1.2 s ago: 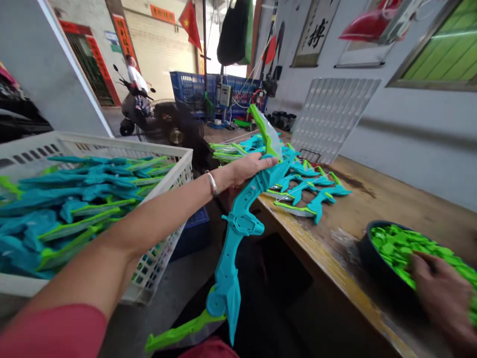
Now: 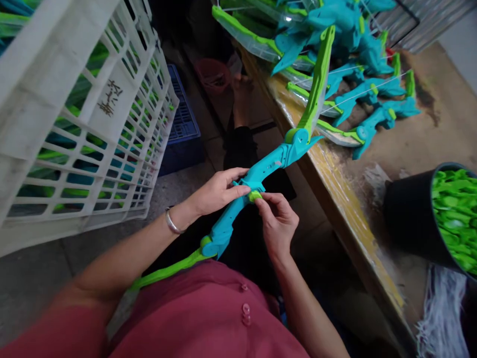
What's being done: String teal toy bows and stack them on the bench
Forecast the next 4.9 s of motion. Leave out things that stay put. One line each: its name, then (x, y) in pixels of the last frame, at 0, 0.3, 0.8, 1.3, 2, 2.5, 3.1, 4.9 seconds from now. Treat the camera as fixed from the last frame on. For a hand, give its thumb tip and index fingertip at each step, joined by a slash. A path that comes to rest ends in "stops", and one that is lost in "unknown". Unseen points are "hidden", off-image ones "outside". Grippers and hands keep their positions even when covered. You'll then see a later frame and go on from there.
teal and green toy bow: (247, 185) (246, 185) (245, 184) (247, 183) (245, 180) (245, 184) (241, 182) (222, 239)
left hand: (251, 189)/(256, 175) (250, 188)/(253, 174) (254, 197)/(251, 172) (255, 196)/(250, 172) (254, 190)/(248, 174) (247, 188)/(251, 175) (249, 187)/(243, 176) (208, 248)/(238, 224)
right hand: (257, 198)/(258, 199) (256, 196)/(257, 197) (257, 194)/(261, 198) (257, 197)/(259, 196) (252, 193)/(257, 186) (257, 197)/(255, 192) (245, 194)/(249, 187) (384, 216)/(399, 217)

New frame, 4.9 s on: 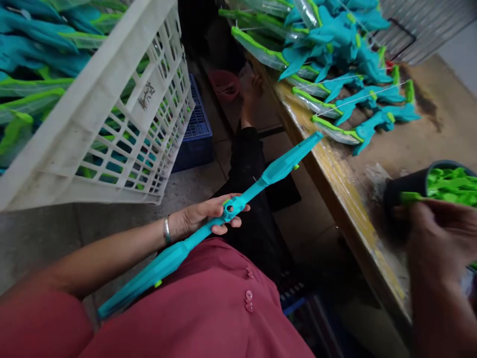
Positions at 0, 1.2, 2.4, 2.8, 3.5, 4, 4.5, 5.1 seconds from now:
teal and green toy bow: (233, 207) (229, 199) (238, 211) (245, 208) (264, 208) (276, 208) (275, 230) (251, 260)
small green plastic cap: (410, 198) (239, 203) (244, 224) (248, 218) (265, 214) (275, 213) (271, 231) (246, 264)
left hand: (222, 208)/(246, 200) (234, 212)/(245, 213) (244, 230)/(259, 210) (252, 221)/(256, 217) unknown
right hand: (378, 198)/(391, 199) (242, 213)/(238, 207) (245, 228)/(249, 198) (252, 220)/(251, 205) (444, 282)/(442, 288) (439, 285)/(446, 301) (322, 249)/(318, 258) (314, 198)/(302, 194)

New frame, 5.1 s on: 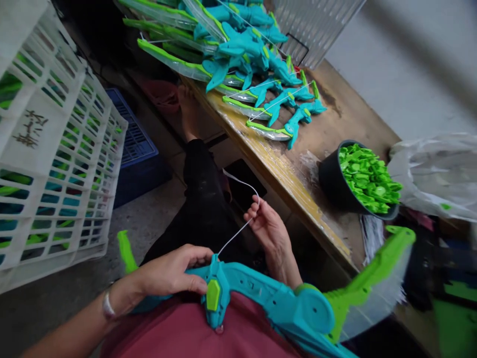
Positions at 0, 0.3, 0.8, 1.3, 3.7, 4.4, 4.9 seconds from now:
teal and green toy bow: (218, 288) (205, 283) (177, 267) (176, 268) (223, 259) (231, 256) (187, 282)
small green plastic cap: (213, 295) (199, 292) (181, 274) (180, 277) hidden hidden hidden
white bowstring: (250, 219) (255, 210) (281, 217) (264, 212) hidden hidden (177, 194)
left hand: (210, 294)/(217, 277) (197, 287)/(205, 274) (173, 271)/(169, 257) (170, 273)/(166, 259) (72, 302)/(60, 296) (88, 244)/(86, 241) (83, 212)/(132, 221)
right hand: (262, 202)/(254, 198) (275, 180)/(272, 178) (311, 184)/(310, 185) (284, 179)/(281, 181) unknown

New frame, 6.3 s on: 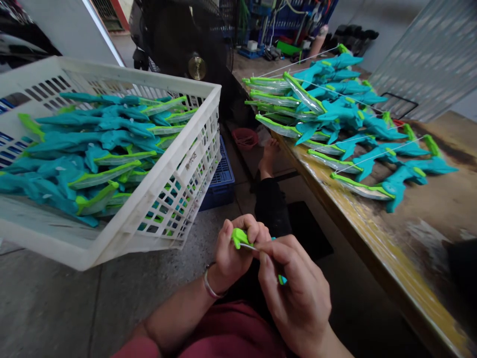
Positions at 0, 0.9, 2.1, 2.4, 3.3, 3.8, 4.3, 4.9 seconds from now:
teal and green toy bow: (282, 281) (252, 245) (282, 305) (278, 298) (288, 309) (274, 298) (263, 294) (253, 286)
white bowstring: (250, 247) (245, 238) (338, 295) (292, 280) (288, 285) (277, 283) (265, 273) (264, 268)
left hand: (227, 215)/(247, 245) (242, 212)/(258, 230) (250, 214)/(264, 214) (250, 221)/(259, 234) (258, 228)/(260, 239) (256, 228)/(248, 244) (256, 232)/(251, 241) (257, 233)/(253, 237)
right hand: (265, 253)/(256, 255) (262, 233)/(251, 232) (353, 242)/(356, 259) (311, 194)/(307, 206) (259, 236)/(267, 242) (252, 243)/(266, 246) (265, 243)/(255, 252) (269, 233)/(262, 245)

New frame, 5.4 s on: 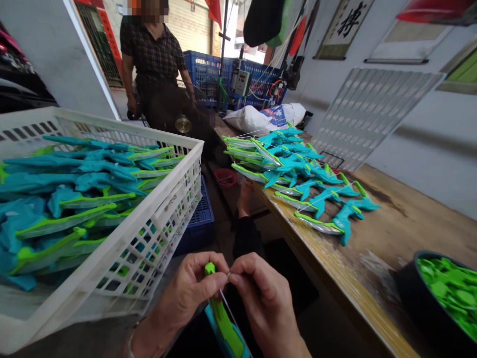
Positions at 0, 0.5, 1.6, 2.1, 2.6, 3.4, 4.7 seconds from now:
teal and green toy bow: (233, 343) (230, 342) (237, 355) (235, 348) (223, 321) (239, 357) outside
white bowstring: (230, 313) (229, 313) (240, 324) (244, 314) (243, 290) (243, 319) (253, 344)
left hand: (226, 276)/(225, 281) (227, 273)/(223, 280) (228, 267)/(225, 276) (230, 264)/(229, 272) (238, 267)/(233, 272) (243, 277)/(242, 278) (248, 273)/(242, 283)
right hand: (234, 273)/(232, 286) (235, 274)/(226, 278) (236, 271)/(227, 277) (240, 270)/(231, 269) (243, 281)/(235, 277) (260, 281)/(256, 292) (270, 282)/(263, 296)

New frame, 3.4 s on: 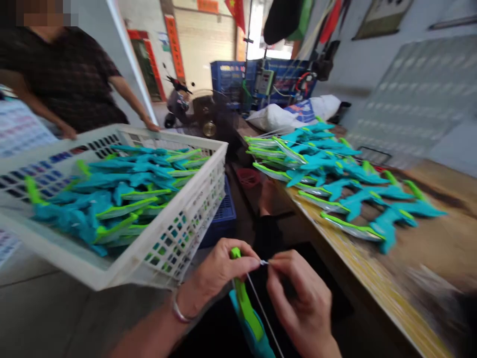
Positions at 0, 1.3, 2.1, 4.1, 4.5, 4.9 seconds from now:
teal and green toy bow: (257, 340) outside outside (319, 146) (328, 154) (328, 155)
white bowstring: (263, 313) (273, 340) (257, 267) (306, 129) hidden hidden
left hand: (260, 264)/(260, 266) (266, 263)/(261, 272) (261, 258)/(264, 253) unknown
right hand: (276, 267)/(271, 276) (286, 271)/(279, 283) (281, 267)/(276, 279) (403, 341)/(405, 309) stops

